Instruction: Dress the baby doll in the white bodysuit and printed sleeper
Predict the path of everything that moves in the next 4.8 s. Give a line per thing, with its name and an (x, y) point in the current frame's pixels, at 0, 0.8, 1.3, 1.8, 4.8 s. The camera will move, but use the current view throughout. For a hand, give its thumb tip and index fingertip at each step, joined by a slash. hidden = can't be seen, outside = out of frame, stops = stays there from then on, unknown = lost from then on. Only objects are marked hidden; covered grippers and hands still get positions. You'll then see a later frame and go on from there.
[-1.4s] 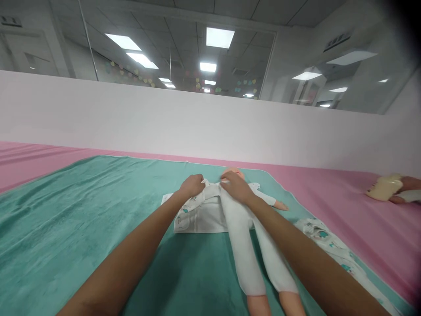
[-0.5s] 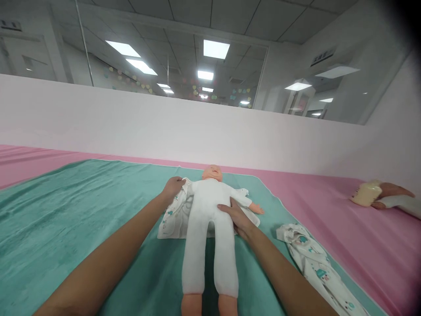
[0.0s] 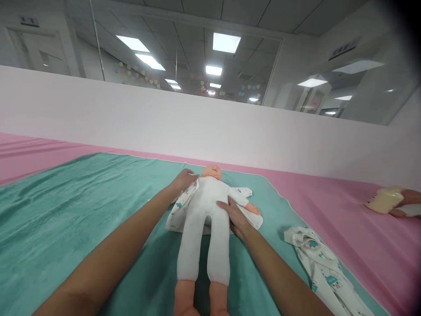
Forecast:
printed white sleeper top: (182, 207) (191, 195) (191, 203) (194, 192) (242, 208)
left hand: (198, 177)/(194, 175) (200, 173)/(196, 177) (216, 185)/(216, 179) (195, 208)/(192, 206) unknown

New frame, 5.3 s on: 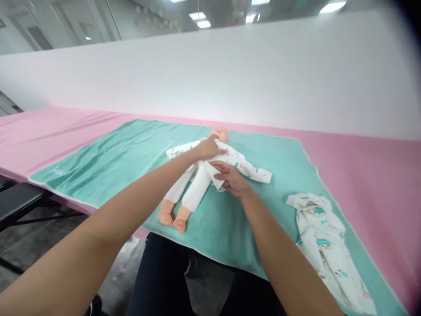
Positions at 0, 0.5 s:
left hand: (226, 151)/(221, 143) (202, 139)/(204, 136)
right hand: (215, 178)/(210, 166) (222, 165)/(217, 165)

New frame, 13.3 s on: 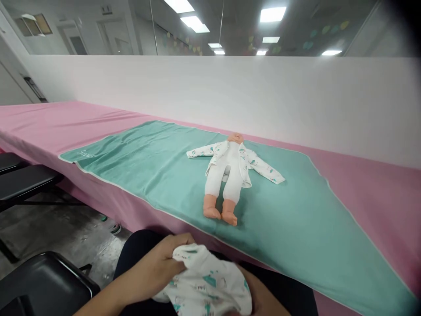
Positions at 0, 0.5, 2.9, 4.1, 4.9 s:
printed white sleeper pants: (207, 283) (220, 227) (222, 196) (227, 196) (222, 188)
left hand: (190, 255)/(190, 257) (230, 221)/(231, 198) (220, 176)/(224, 173) (224, 172)/(227, 173) (229, 164)/(230, 168)
right hand: (222, 291)/(217, 255) (236, 202)/(233, 202) unknown

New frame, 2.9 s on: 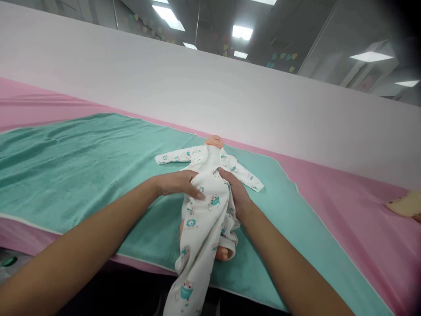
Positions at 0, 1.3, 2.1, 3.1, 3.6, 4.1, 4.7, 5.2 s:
baby doll with white cloth body: (212, 169) (212, 169) (212, 169) (212, 169) (212, 169) (212, 169) (213, 178) (211, 172)
printed white sleeper pants: (206, 224) (213, 222) (206, 213) (199, 246) (187, 262) (196, 244) (207, 220) (204, 216)
left hand: (203, 196)/(207, 189) (209, 190)/(212, 188) (215, 178)/(214, 181) (184, 251)/(187, 221) (171, 264)/(177, 243) (176, 238)/(175, 230) (180, 195)/(184, 185) (200, 162)/(198, 152)

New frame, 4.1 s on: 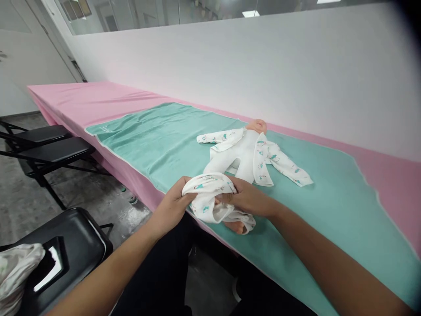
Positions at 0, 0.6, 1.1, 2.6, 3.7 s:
baby doll with white cloth body: (239, 158) (241, 156) (241, 150) (234, 151) (242, 144)
printed white sleeper pants: (214, 198) (228, 187) (227, 186) (224, 187) (233, 182)
left hand: (200, 189)/(201, 186) (208, 161)/(213, 156) (231, 140)/(231, 130) (224, 161)/(226, 160) (231, 139)/(230, 145)
right hand: (218, 197)/(211, 184) (254, 160)/(243, 166) (257, 160)/(258, 159) (246, 193)/(240, 187) (263, 149)/(264, 145)

